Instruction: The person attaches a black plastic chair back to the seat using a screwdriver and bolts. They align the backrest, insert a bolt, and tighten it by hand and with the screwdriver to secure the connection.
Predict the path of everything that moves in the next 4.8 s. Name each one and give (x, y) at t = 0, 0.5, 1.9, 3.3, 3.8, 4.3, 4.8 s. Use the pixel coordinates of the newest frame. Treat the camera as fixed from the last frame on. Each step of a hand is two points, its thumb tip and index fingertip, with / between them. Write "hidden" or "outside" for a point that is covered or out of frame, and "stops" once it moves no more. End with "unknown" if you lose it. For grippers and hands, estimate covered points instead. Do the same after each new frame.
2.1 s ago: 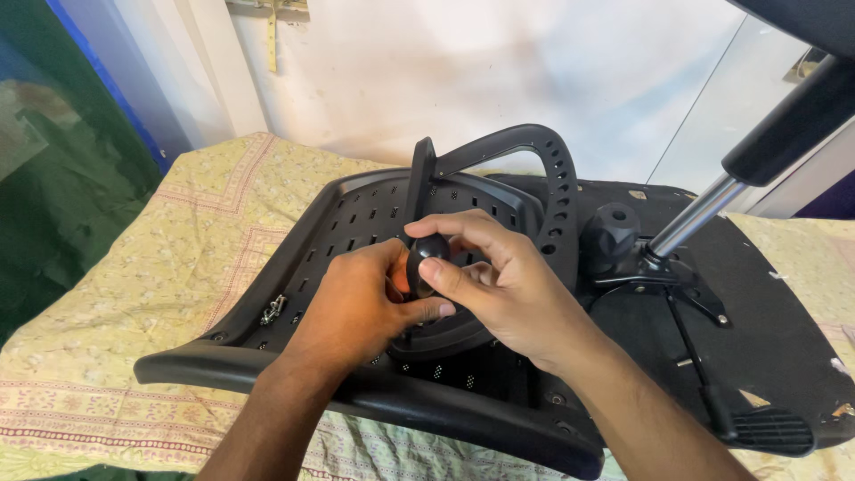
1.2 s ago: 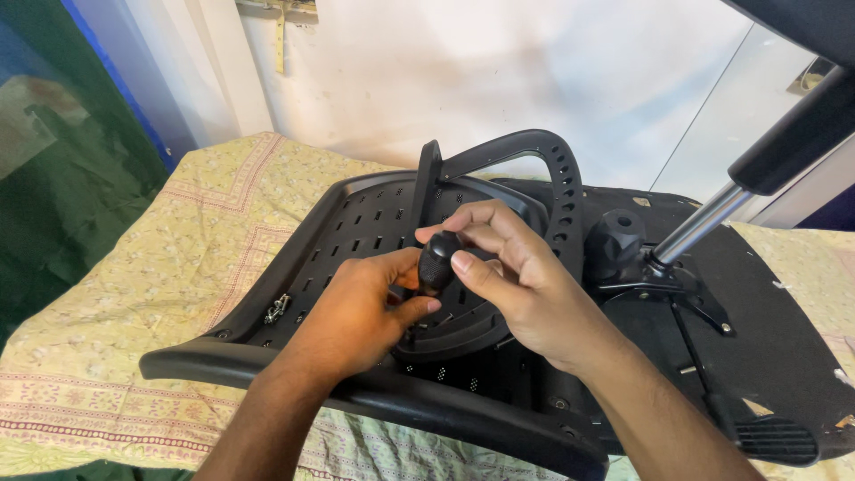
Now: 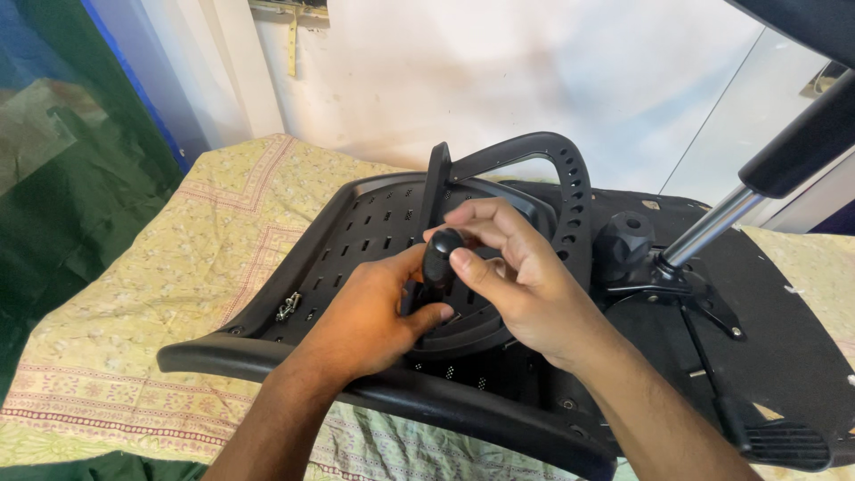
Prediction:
black-handled screwdriver: (440, 265) (448, 264) (452, 271) (450, 262) (491, 256) (586, 294) (618, 329)
left hand: (449, 318)/(437, 272) (464, 325)/(415, 290) (453, 320)/(423, 295) (450, 302)/(443, 261) (417, 299)/(393, 262) (409, 312)/(403, 314) (423, 253)/(397, 255)
right hand: (457, 254)/(447, 226) (443, 275)/(427, 227) (447, 274)/(428, 244) (455, 268)/(438, 228) (512, 236)/(507, 191) (648, 219)/(622, 210) (647, 246)/(641, 253)

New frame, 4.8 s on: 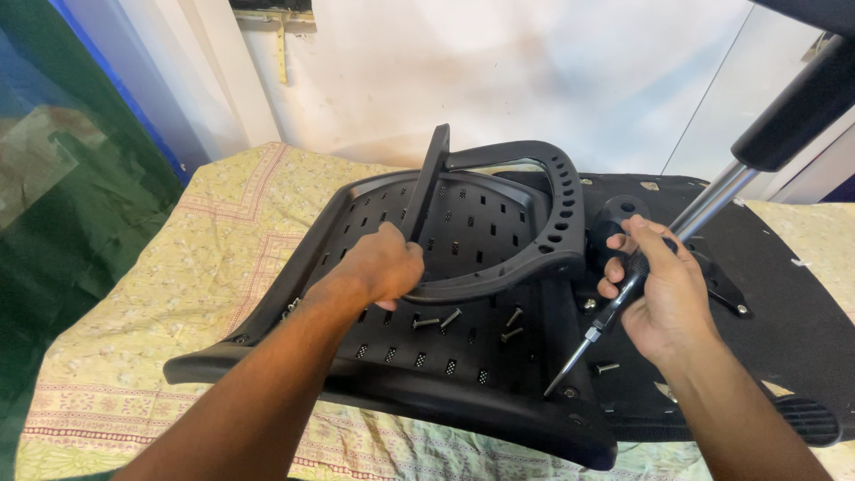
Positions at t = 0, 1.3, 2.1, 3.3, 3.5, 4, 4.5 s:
black-handled screwdriver: (612, 310) (536, 279) (441, 190) (412, 216) (391, 214) (369, 213) (387, 208)
black plastic loop armrest: (492, 220) (492, 194) (388, 155) (396, 189) (380, 186) (336, 200) (286, 226)
left hand: (413, 246)/(389, 250) (376, 243)/(400, 263) (351, 243)/(374, 250) (330, 252)/(317, 257) (333, 244)/(295, 271) (260, 231)/(267, 253) (223, 265)/(239, 277)
right hand: (636, 224)/(631, 232) (646, 177)/(524, 174) (380, 50)/(402, 110) (359, 162)/(376, 164) (337, 162)/(348, 167) (299, 160)/(316, 174) (301, 185)/(315, 179)

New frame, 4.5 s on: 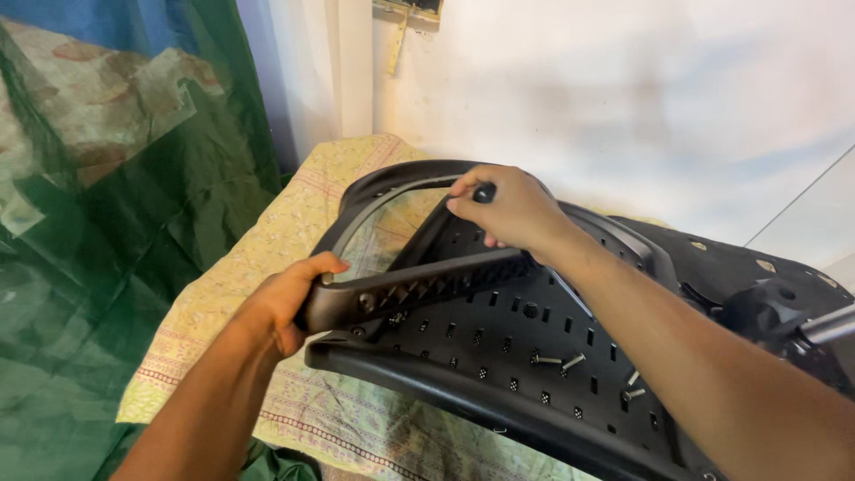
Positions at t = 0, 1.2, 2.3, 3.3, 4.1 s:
black-handled screwdriver: (532, 251) (561, 340) (582, 352) (603, 380) (760, 380)
black plastic loop armrest: (421, 243) (364, 236) (354, 252) stops
left hand: (341, 263)/(346, 276) (296, 262)/(293, 297) (409, 294)/(412, 273) (514, 356)/(520, 335) (690, 379)/(697, 378)
right hand: (452, 208)/(457, 201) (500, 318)/(497, 297) (517, 327)/(515, 318) (537, 360)/(540, 354) (730, 314)/(730, 278)

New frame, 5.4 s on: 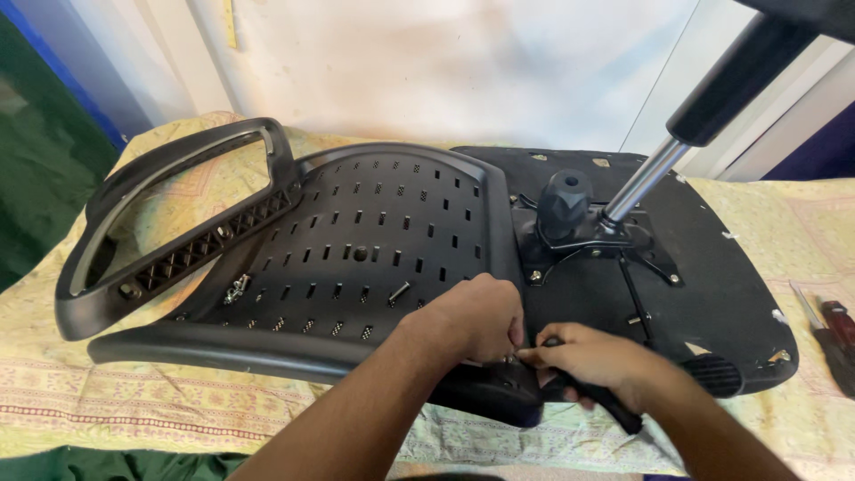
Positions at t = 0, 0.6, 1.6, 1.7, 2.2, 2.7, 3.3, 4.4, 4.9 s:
black-handled screwdriver: (608, 402) (581, 409) (562, 256) (561, 252) (548, 244) (533, 247) (526, 245) (518, 232) (521, 230)
black perforated chair backrest: (347, 267) (340, 278) stops
silver metal bolt: (514, 355) (514, 339) (508, 338) (508, 336) (511, 336) (514, 337) (510, 337) (531, 337) (528, 337)
left hand: (504, 348)/(515, 347) (513, 339)/(515, 326) (505, 335)/(516, 326) (505, 335)/(516, 324) (509, 332)/(514, 324) (512, 334)/(507, 318) (507, 330)/(509, 318) (531, 247)/(508, 231) (538, 248)/(505, 236)
right hand: (525, 354)/(533, 361) (520, 332)/(526, 341) (578, 151)/(589, 159) (570, 152)/(580, 161) (541, 157)/(545, 161) (516, 189)/(525, 152) (517, 193)/(523, 146) (513, 189)/(515, 144) (512, 183)/(522, 145)

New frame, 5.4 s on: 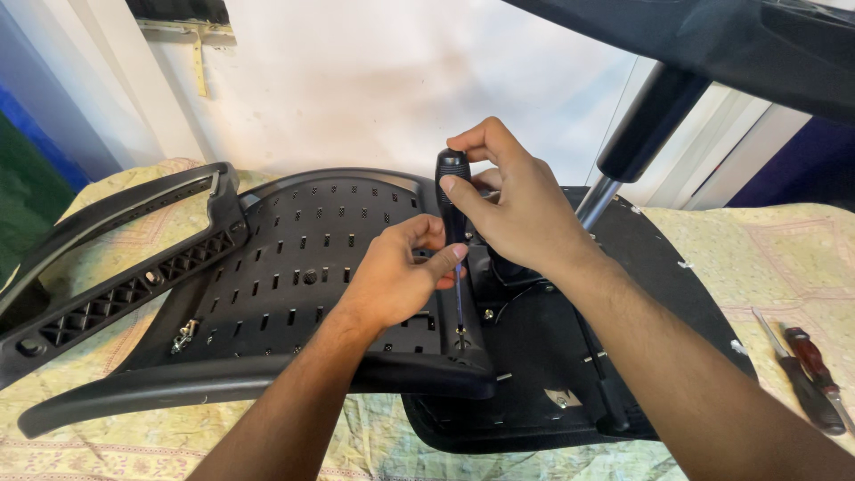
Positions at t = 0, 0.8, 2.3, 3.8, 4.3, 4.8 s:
left hand: (462, 246)/(459, 244) (468, 252)/(458, 243) (483, 263)/(444, 254) (481, 252)/(455, 249) (458, 253)/(454, 244) (470, 255)/(438, 250)
right hand: (448, 183)/(455, 152) (453, 175)/(456, 154) (437, 199)/(446, 159) (441, 198)/(447, 150) (446, 191)/(450, 139) (432, 192)/(444, 148)

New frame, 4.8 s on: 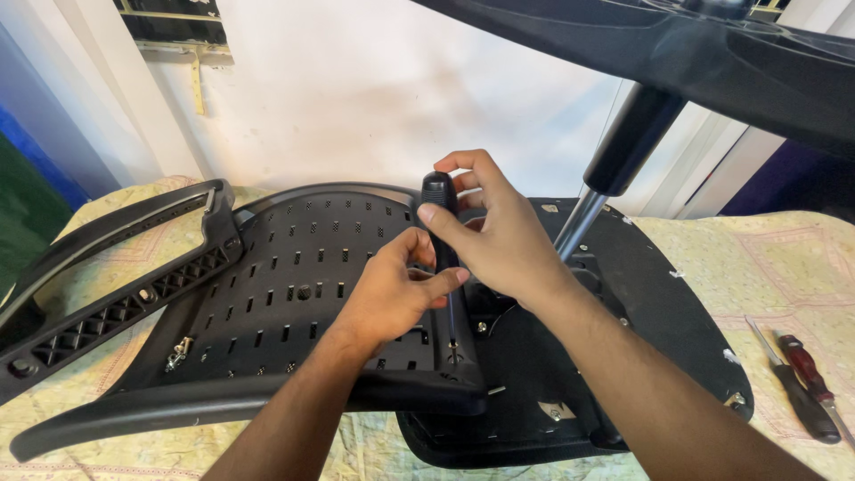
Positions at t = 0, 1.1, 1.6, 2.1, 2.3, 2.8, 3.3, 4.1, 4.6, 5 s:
left hand: (465, 273)/(433, 268) (455, 275)/(452, 264) (452, 271)/(447, 262) (461, 273)/(429, 270) (454, 273)/(446, 265) (459, 274)/(429, 271) (455, 273)/(456, 264) (459, 273)/(446, 267) (454, 266)/(447, 261) (462, 266)/(425, 263)
right hand: (426, 213)/(438, 169) (428, 209)/(431, 172) (423, 196)/(421, 156) (416, 219)/(433, 169) (419, 206)/(418, 162) (417, 223)/(419, 172) (423, 215)/(424, 174) (415, 216)/(422, 172) stops

